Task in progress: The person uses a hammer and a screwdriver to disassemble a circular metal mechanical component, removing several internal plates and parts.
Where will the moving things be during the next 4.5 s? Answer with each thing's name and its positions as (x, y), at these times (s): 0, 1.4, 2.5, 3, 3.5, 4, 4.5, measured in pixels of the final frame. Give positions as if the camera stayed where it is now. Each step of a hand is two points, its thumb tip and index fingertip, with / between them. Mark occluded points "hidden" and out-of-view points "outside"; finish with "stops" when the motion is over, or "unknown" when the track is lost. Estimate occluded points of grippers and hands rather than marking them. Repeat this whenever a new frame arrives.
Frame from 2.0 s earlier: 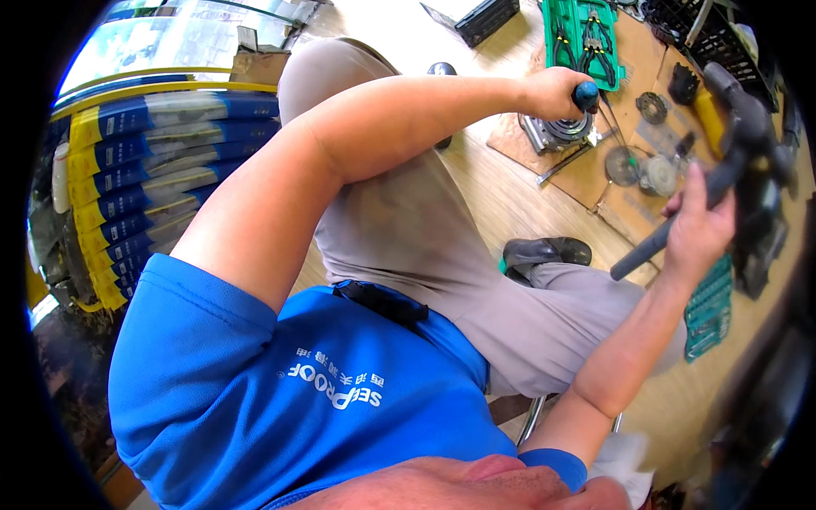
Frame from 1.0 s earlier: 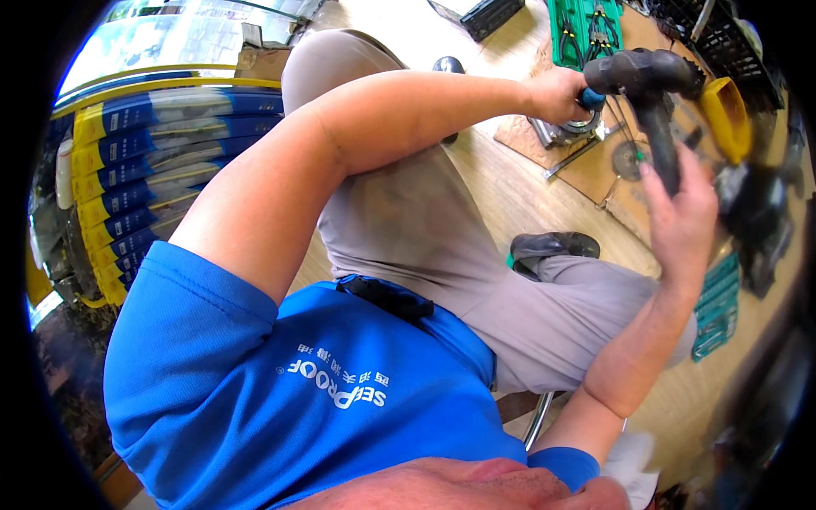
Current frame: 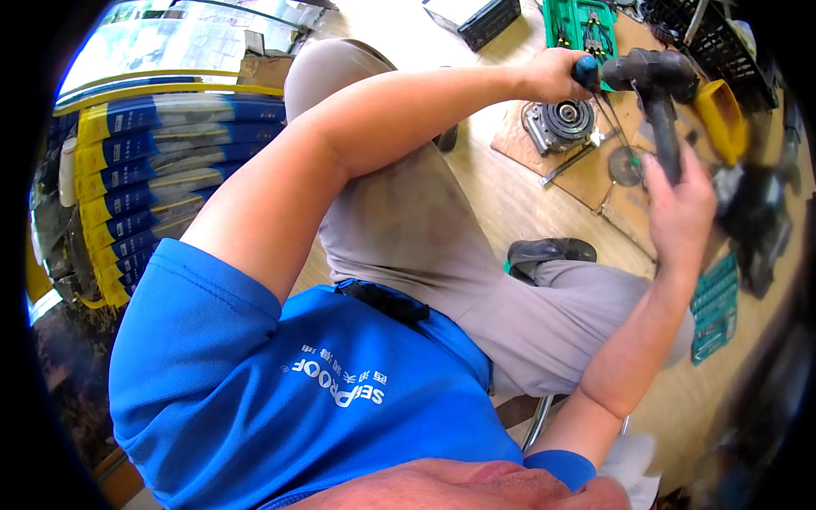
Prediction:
black ball-peen hammer: (664, 138) (664, 117) (655, 114) (631, 116) (639, 117) (643, 112) (646, 113)
blue-handled screwdriver: (587, 74) (581, 74) (573, 91) (562, 82) (558, 73) (575, 83) (573, 84)
left hand: (587, 98)/(592, 84) (580, 95)/(585, 82) (567, 107)/(577, 97) (563, 106)/(573, 97) (577, 98)/(570, 91) (584, 111)/(584, 97) (579, 115)/(583, 99)
right hand: (652, 154)/(666, 137) (647, 137)/(658, 122) (637, 132)/(645, 116) (620, 135)/(629, 117) (622, 132)/(629, 118) (626, 129)/(633, 114) (630, 131)/(637, 115)

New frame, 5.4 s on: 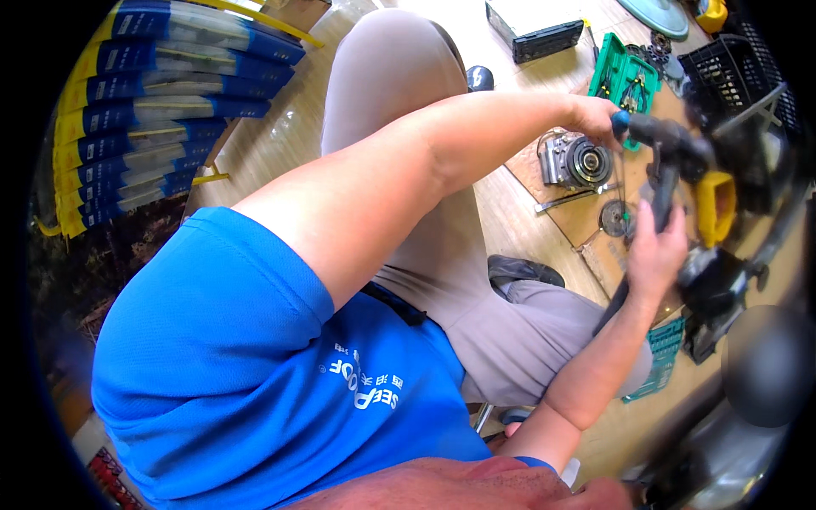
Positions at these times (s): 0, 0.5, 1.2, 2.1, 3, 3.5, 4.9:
black ball-peen hammer: (663, 198) (644, 191) (708, 268) (715, 283) (662, 199) (714, 268) (616, 255)
blue-handled screwdriver: (618, 125) (618, 118) (629, 147) (625, 142) (631, 128) (630, 135) hidden
left hand: (619, 153)/(622, 145) (621, 147)/(621, 139) (617, 164)/(631, 149) (611, 152)/(626, 153) (622, 140)/(631, 138) (613, 153)/(628, 149) (593, 170)/(605, 170)
right hand: (644, 202)/(657, 193) (630, 186)/(639, 191) (694, 238)/(695, 240) (695, 244)/(699, 239) (644, 189)/(657, 192) (692, 233)/(702, 234) (594, 249)/(615, 240)

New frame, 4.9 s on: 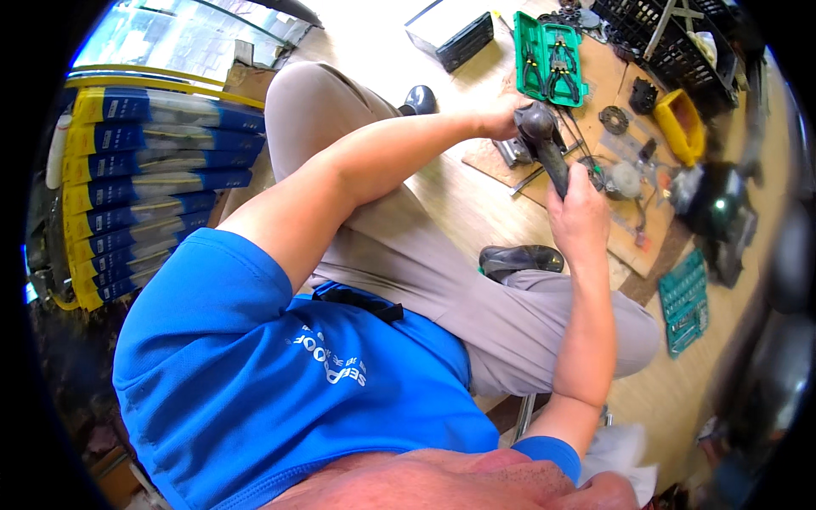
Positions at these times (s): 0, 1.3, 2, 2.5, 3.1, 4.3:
black ball-peen hammer: (553, 163) (583, 235) (577, 227) stops
blue-handled screwdriver: hidden (585, 72) (570, 52) (569, 47) (591, 46) (530, 208)
round metal clutch plate: (590, 172) (590, 172) (590, 172) (583, 169) (586, 190) (656, 220)
left hand: (534, 128)/(544, 123) (552, 55)/(568, 58) (545, 39)/(545, 39) (543, 37)/(547, 36) (556, 34)/(586, 37) (525, 231)/(517, 226)
right hand: (552, 187)/(568, 170) (598, 227)/(602, 238) (592, 202)/(605, 216) (589, 179)/(592, 191) (599, 199)/(600, 204) (686, 254)/(700, 251)

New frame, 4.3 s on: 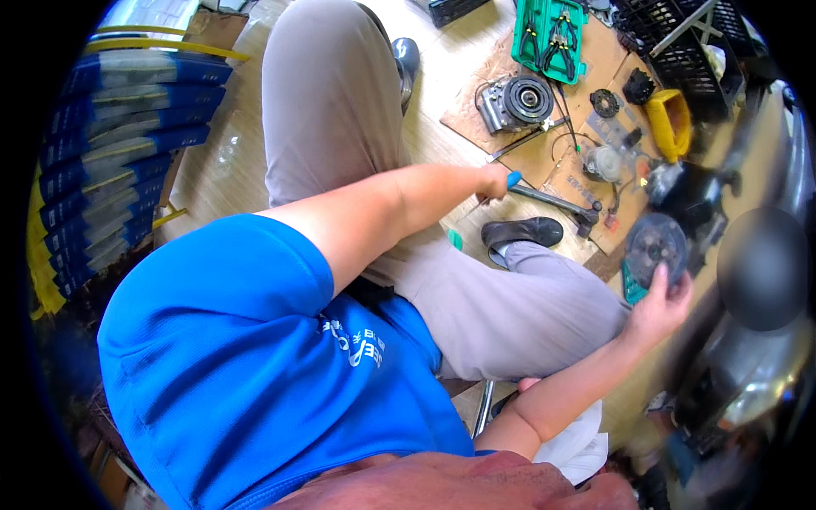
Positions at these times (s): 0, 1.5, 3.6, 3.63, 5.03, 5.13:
blue-handled screwdriver: (510, 181) (531, 173) stops
round metal clutch plate: (657, 251) (701, 279) outside outside outside (499, 2)
left hand: (501, 203)/(494, 196) (543, 73)/(500, 85) (527, 97)/(518, 91) (527, 96)/(518, 92) (542, 86)/(533, 86) (535, 75)/(527, 77)
right hand: (665, 267)/(677, 266) (682, 255)/(689, 252) (553, 123)/(553, 124) (554, 123)/(553, 124) (548, 106)/(554, 107) (561, 107)/(566, 109)

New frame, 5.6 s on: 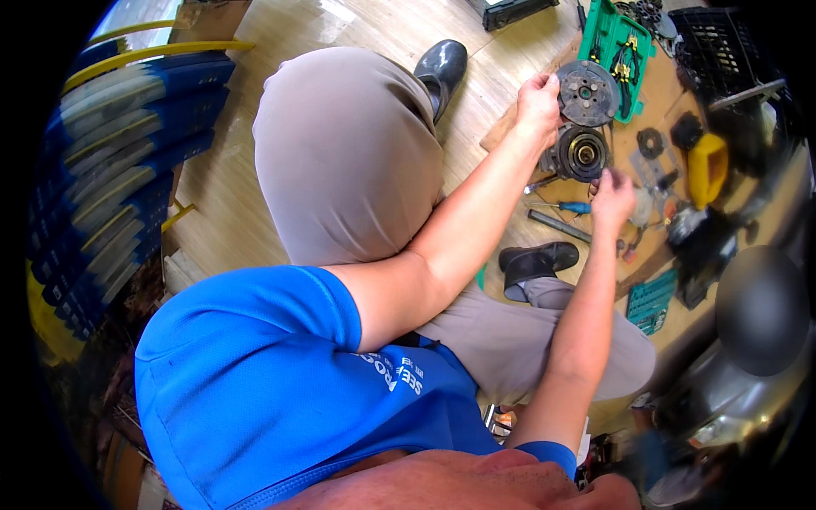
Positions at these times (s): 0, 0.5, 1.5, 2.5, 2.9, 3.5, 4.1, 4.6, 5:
round metal clutch plate: (585, 93) (544, 110) (549, 109) (546, 114) stops
left hand: (552, 73)/(557, 75) (552, 91)/(569, 97) (556, 93)/(568, 101) (562, 96)/(581, 103) (556, 95)/(577, 102) (556, 96)/(576, 104) stops
right hand: (606, 169)/(605, 168) (592, 157)/(596, 151) (588, 159)/(596, 155) (587, 158)/(596, 156) (590, 161)/(595, 154) (589, 160)/(596, 153) stops

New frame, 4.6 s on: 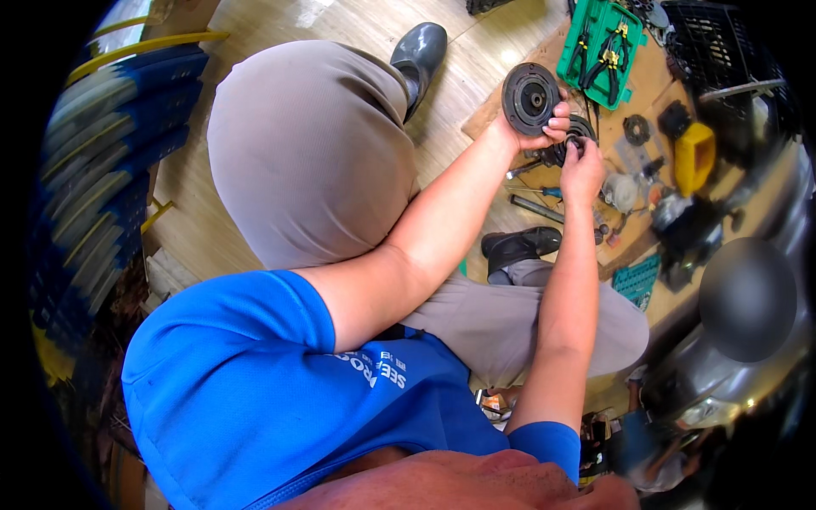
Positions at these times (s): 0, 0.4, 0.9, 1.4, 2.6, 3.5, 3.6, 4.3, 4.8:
round metal clutch plate: (532, 99) (533, 103) (540, 107) (586, 132) (576, 147) stops
left hand: (545, 86)/(562, 95) (544, 86)/(563, 98) (551, 90)/(571, 102) (578, 94)/(574, 98) (566, 133)/(566, 119) (565, 130)/(565, 115) stops
right hand: (573, 144)/(578, 141) (570, 143)/(577, 145) (585, 146)/(594, 142) (608, 152)/(602, 142) (590, 156)/(597, 155) (584, 153)/(596, 150) (581, 152)/(595, 149) (559, 155)/(593, 149) (562, 155)/(594, 148)

